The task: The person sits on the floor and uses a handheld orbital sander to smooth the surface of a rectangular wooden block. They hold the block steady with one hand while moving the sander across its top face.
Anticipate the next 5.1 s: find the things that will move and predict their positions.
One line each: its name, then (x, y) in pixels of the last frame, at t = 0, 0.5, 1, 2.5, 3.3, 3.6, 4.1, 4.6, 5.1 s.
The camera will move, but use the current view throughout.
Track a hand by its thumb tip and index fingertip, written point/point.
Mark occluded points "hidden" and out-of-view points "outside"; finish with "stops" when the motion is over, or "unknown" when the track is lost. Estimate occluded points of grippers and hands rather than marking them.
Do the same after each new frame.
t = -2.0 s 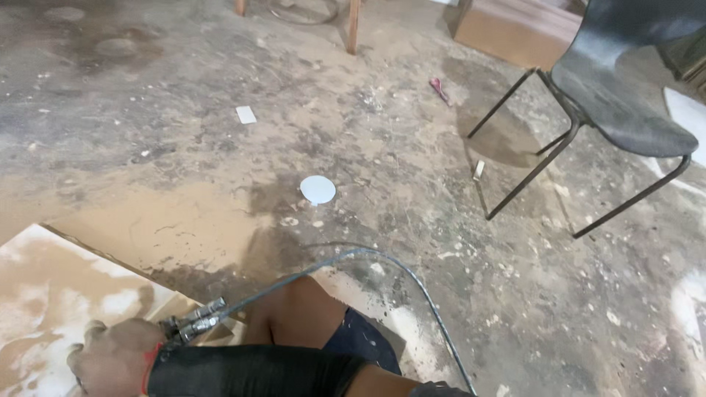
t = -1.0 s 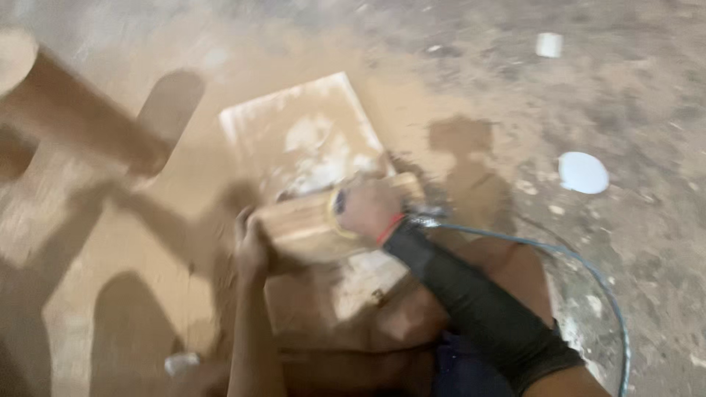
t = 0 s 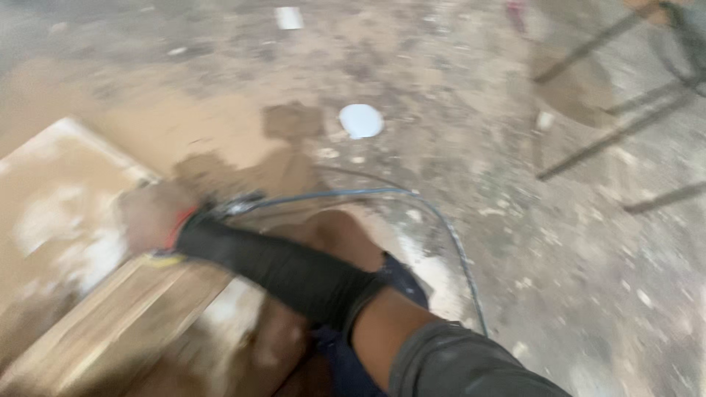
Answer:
orbital sander with yellow pad and air hose: (165, 240) (216, 224) (156, 242) (189, 222) (184, 202) (190, 214) (191, 223) (202, 223) (187, 209)
rectangular wooden block: hidden hidden (116, 317) (157, 282) (163, 286) (161, 290) (181, 298) (185, 297) (164, 278)
right hand: (133, 240)/(138, 227) (304, 261)/(306, 260) (154, 234)/(165, 223) (170, 214)/(182, 195) (158, 191)/(163, 178) (164, 203)/(169, 187) (160, 217)/(167, 198) (178, 216)/(186, 192) (160, 195)/(169, 177)

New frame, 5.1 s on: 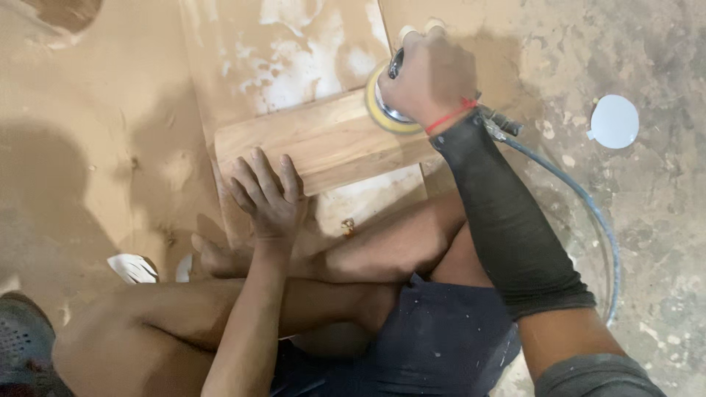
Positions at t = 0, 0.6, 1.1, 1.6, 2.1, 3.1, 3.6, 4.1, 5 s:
orbital sander with yellow pad and air hose: (395, 99) (368, 123) (352, 129) (314, 112) (291, 96) (284, 105) (255, 109) (253, 106) (286, 108)
rectangular wooden block: (329, 143) (331, 149) (340, 147) (365, 130) (363, 132) (362, 132) (362, 130) (370, 131) (368, 142)
left hand: (302, 171)/(280, 152) (285, 169)/(274, 145) (232, 122)/(239, 105) (216, 115)/(234, 104) (219, 123)/(234, 123) (215, 130)/(233, 134) (219, 133)/(233, 142) (222, 139)/(237, 154) (224, 137)/(239, 148)
right hand: (387, 68)/(407, 54) (360, 102)/(380, 93) (346, 120)/(368, 114) (301, 91)/(323, 78) (274, 69)/(297, 58) (265, 71)/(286, 58) (237, 91)/(254, 70) (230, 75)/(246, 58) (261, 76)/(285, 71)

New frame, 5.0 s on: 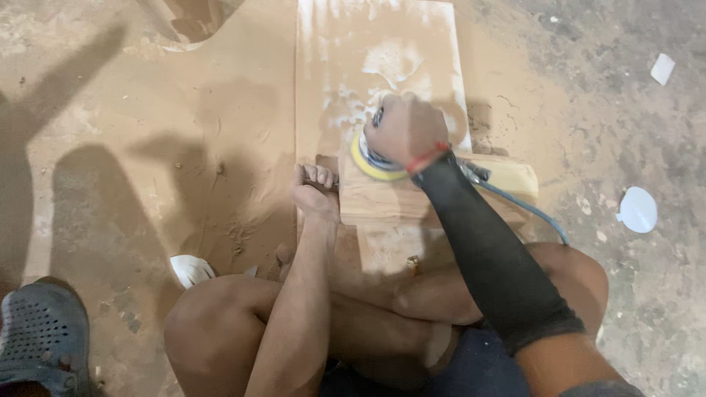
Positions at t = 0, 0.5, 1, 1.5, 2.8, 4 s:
orbital sander with yellow pad and air hose: (379, 152) (367, 158) (375, 168) (369, 167) (380, 180) (418, 197)
rectangular wooden block: (430, 192) (433, 190) (432, 190) (431, 186) (425, 211) (432, 203)
right hand: (368, 122)/(385, 121) (356, 133)/(375, 128) (370, 155)/(390, 143) (359, 149)/(377, 137) (367, 163)/(385, 149) (409, 194)/(425, 175)

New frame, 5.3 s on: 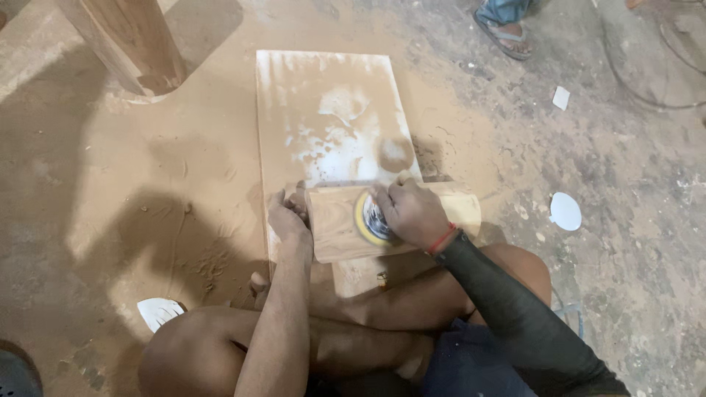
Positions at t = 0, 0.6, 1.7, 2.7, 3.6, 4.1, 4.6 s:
orbital sander with yellow pad and air hose: (379, 216) (355, 190) (358, 188) (324, 193) (329, 189) (336, 190) (324, 192)
rectangular wooden block: (393, 221) (378, 232) (387, 223) (391, 212) (389, 221) (392, 212) (391, 203)
left hand: (277, 189)/(286, 202) (268, 192)/(282, 202) (264, 197)/(277, 211) (257, 196)/(278, 211) (253, 203)/(275, 218) (259, 200)/(278, 213) (258, 198)/(274, 205)
right hand: (370, 193)/(381, 194) (339, 155)/(349, 157) (339, 150)/(355, 167) (313, 157)/(330, 167) (311, 149)/(328, 162) (326, 155)/(343, 166) (314, 159)/(336, 168)

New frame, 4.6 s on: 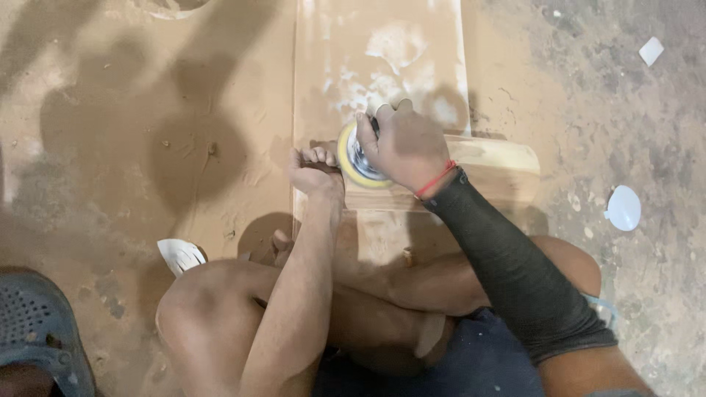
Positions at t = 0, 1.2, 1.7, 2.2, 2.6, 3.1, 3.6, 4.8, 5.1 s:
orbital sander with yellow pad and air hose: (366, 152) (366, 141) (373, 141) (380, 157) (403, 152) (400, 170) (404, 159) (426, 151) (439, 201)
rectangular wooden block: (436, 173) (432, 183) (433, 193) (431, 194) (430, 196) (431, 201) (430, 201) (426, 202) (424, 206)
left hand: (290, 146)/(306, 157) (294, 147)/(312, 161) (298, 157)/(313, 172) (293, 158)/(309, 171) (292, 157)/(306, 173) (289, 158)/(305, 176) (296, 155)/(307, 172) (291, 150)/(301, 174) (293, 155)/(301, 177)
right hand: (362, 113)/(384, 125) (354, 89)/(374, 95) (359, 90)/(377, 100) (374, 138)/(395, 131) (398, 125)/(417, 116) (399, 154)/(417, 150) (402, 135)/(418, 129) (419, 126)/(434, 113) (436, 192)/(454, 172)

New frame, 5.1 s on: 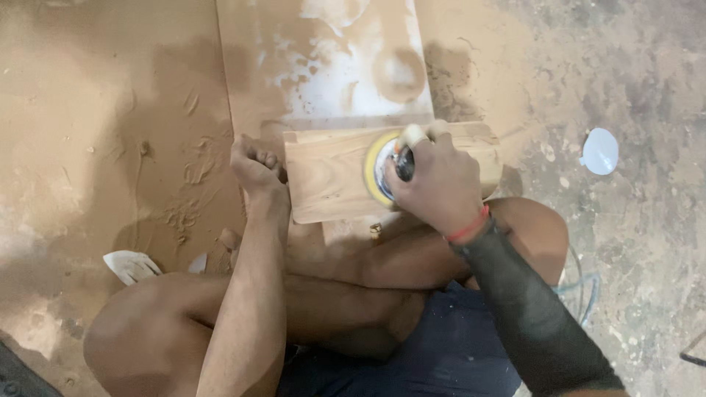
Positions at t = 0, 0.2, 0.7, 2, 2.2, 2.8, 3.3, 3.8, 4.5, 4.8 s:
orbital sander with yellow pad and air hose: (395, 168) (390, 146) (407, 131) (390, 151) (392, 131) (414, 165) (396, 128) (389, 154) (408, 149) (396, 121)
rectangular wooden block: (388, 173) (382, 176) (383, 178) (379, 175) (375, 184) (379, 177) (374, 184) (372, 173) (380, 157) (380, 163)
left hand: (236, 137)/(249, 160) (239, 141)/(252, 164) (236, 141)/(254, 164) (243, 144)/(252, 166) (247, 150)/(253, 170) (249, 145)/(254, 165) (247, 145)/(253, 166) (232, 147)/(245, 162) (290, 134)/(283, 129) (291, 141)/(286, 133)
right hand: (390, 159)/(408, 133) (388, 128)/(406, 102) (402, 107)/(412, 94) (384, 134)/(397, 107) (384, 104)/(394, 87) (405, 155)/(422, 130) (384, 100)/(396, 88) (381, 139)/(399, 125) (399, 139)/(417, 123) (392, 92)/(407, 77)

